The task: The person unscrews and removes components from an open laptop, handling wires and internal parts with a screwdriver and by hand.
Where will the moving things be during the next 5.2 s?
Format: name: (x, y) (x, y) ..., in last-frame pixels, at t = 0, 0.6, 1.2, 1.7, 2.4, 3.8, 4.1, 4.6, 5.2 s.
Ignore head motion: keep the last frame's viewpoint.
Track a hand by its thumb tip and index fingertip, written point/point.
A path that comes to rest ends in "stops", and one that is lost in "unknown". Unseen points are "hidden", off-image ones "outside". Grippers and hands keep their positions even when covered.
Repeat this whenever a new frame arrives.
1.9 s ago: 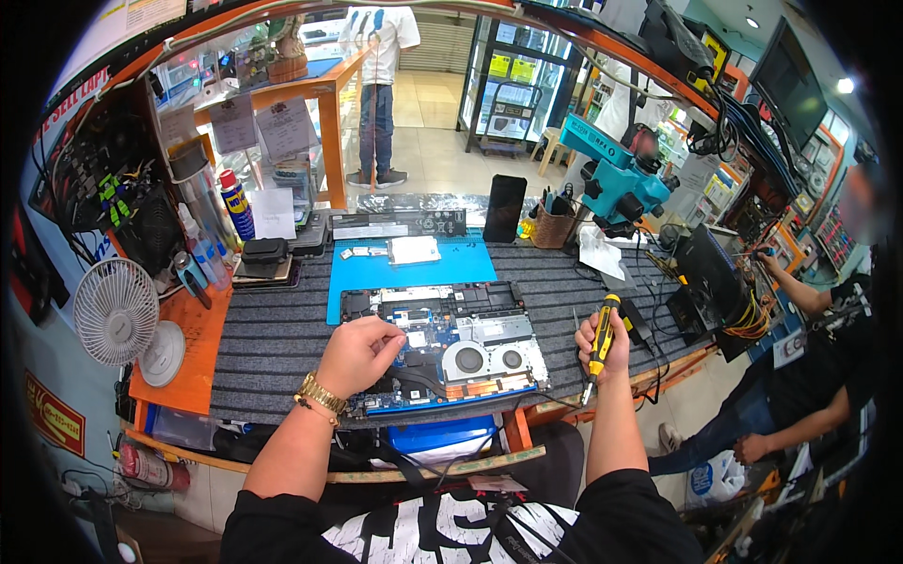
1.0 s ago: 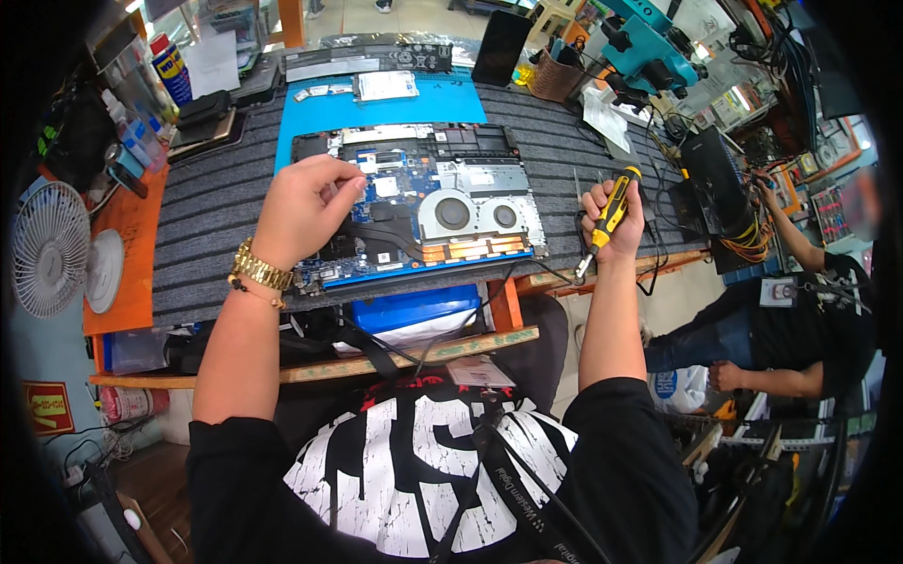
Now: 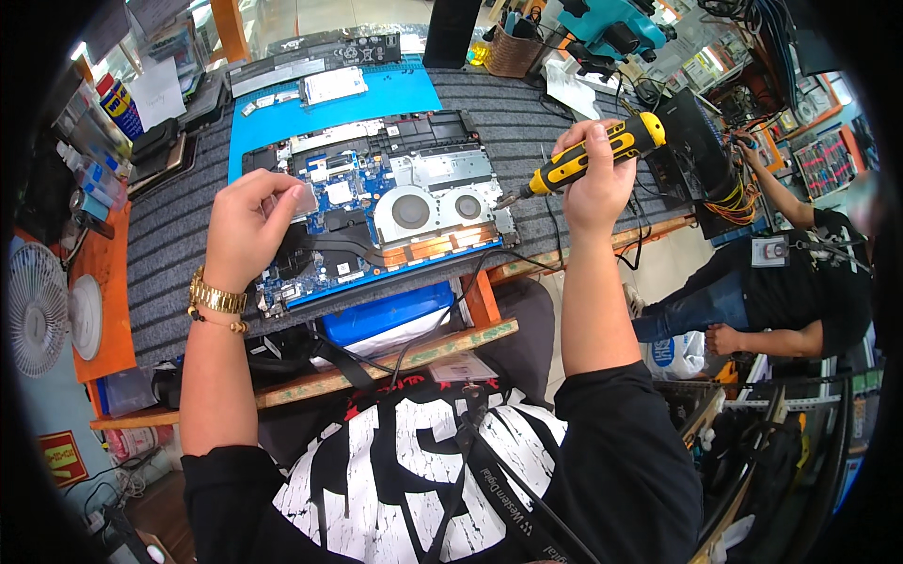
yellow and black electric screwdriver: (588, 157) (518, 123) (547, 123) (524, 136) (762, 226) (617, 196) (609, 205) (527, 152) (401, 134)
left hand: (296, 192)/(295, 189) (295, 192)/(294, 189) (345, 219)/(342, 201) (382, 248)/(371, 246) (349, 202)/(339, 218) (377, 59)/(373, 56) (248, 156)/(248, 151) (267, 187)/(265, 178) (259, 184)/(258, 175)
right hand: (597, 125)/(595, 129) (502, 95)/(507, 96) (573, 84)/(553, 96) (564, 85)/(543, 97) (793, 223)/(781, 212) (638, 166)/(622, 166) (635, 171)/(616, 175) (552, 110)/(539, 117) (359, 127)/(382, 109)

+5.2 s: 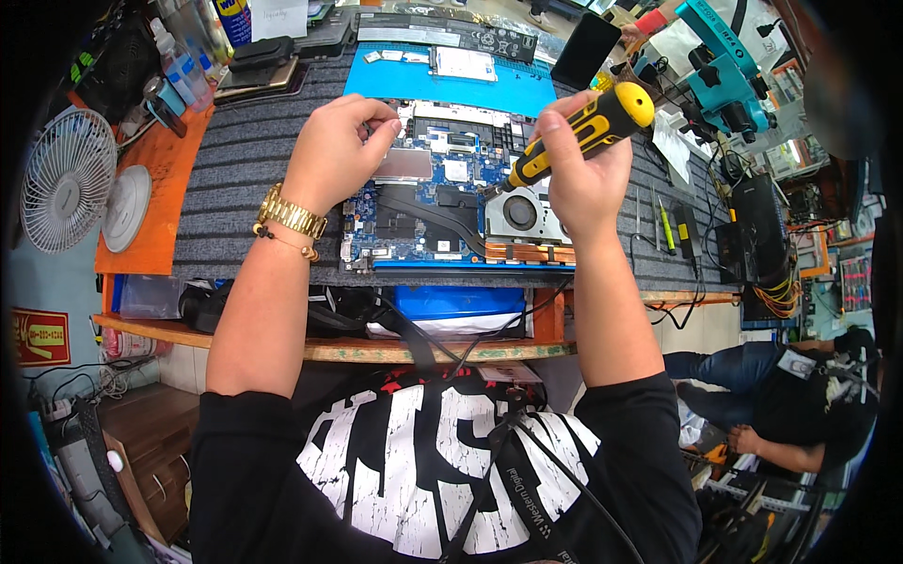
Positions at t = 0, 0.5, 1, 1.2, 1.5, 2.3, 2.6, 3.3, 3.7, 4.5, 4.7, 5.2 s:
yellow and black electric screwdriver: (574, 138) (584, 103) (572, 98) (577, 110) (561, 119) (566, 130) (634, 133) (656, 151) (658, 143) (657, 133) (610, 86) (562, 65)
left hand: (396, 127)/(394, 118) (531, 128)/(528, 134) (738, 383)/(760, 369) (620, 166)/(604, 168) (467, 137)/(453, 136) (461, 172)/(452, 164) (482, 195)/(479, 180) (530, 80)/(523, 80) (533, 66)/(528, 66) (342, 115)/(343, 107) (339, 138)/(350, 130) (353, 134)/(355, 128)
right hand: (540, 116)/(562, 109) (537, 106)/(570, 80) (536, 111)/(571, 74) (523, 112)/(554, 75) (512, 111)/(538, 91) (523, 112)/(542, 107) (646, 92)/(645, 95) (678, 124)/(667, 133) (678, 121)/(668, 128) (683, 101)/(665, 106) (633, 45)/(622, 52) (581, 19)/(570, 33)

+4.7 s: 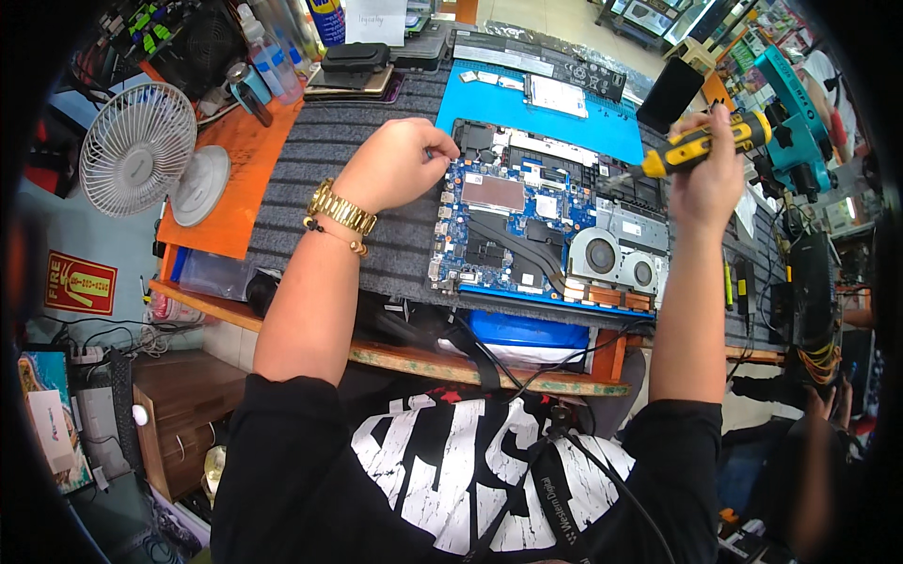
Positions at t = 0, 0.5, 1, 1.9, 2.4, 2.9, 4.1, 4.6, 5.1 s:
yellow and black electric screwdriver: (696, 149) (659, 128) (718, 192) (722, 193) (717, 191) (719, 189) (723, 182) (711, 182) (719, 189)
left hand: (444, 158)/(454, 152) (458, 157)/(459, 151) (492, 150)/(476, 144) (501, 151)/(490, 148) (502, 146)/(492, 144) (505, 142)/(492, 142) (507, 130)/(502, 129) (521, 131)/(510, 120) (496, 127)/(478, 120)
right hand: (721, 114)/(709, 118) (680, 86)/(668, 97) (739, 164)/(725, 172) (740, 166)/(730, 174) (737, 164)/(727, 171) (738, 162)/(728, 169) (739, 161)/(728, 166) (733, 157)/(720, 158) (737, 161)/(728, 170)

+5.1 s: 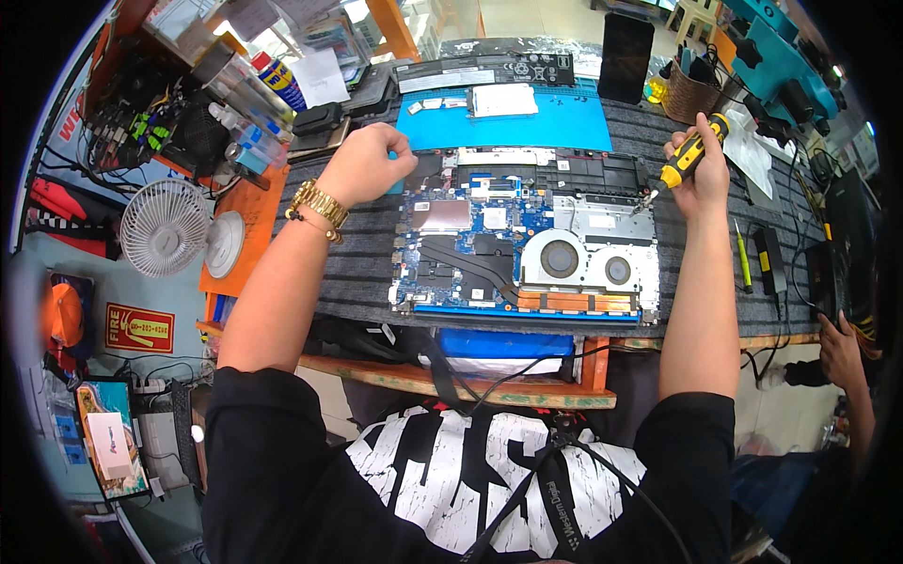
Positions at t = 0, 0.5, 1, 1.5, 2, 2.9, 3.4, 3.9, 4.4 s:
left hand: (414, 166)/(401, 163) (415, 183)/(401, 178) (386, 204)/(401, 191) (392, 200)/(402, 191) (401, 191)/(405, 187) (534, 179)/(556, 200) (538, 168)/(547, 173) (531, 193)/(533, 190) (524, 182)/(524, 180)

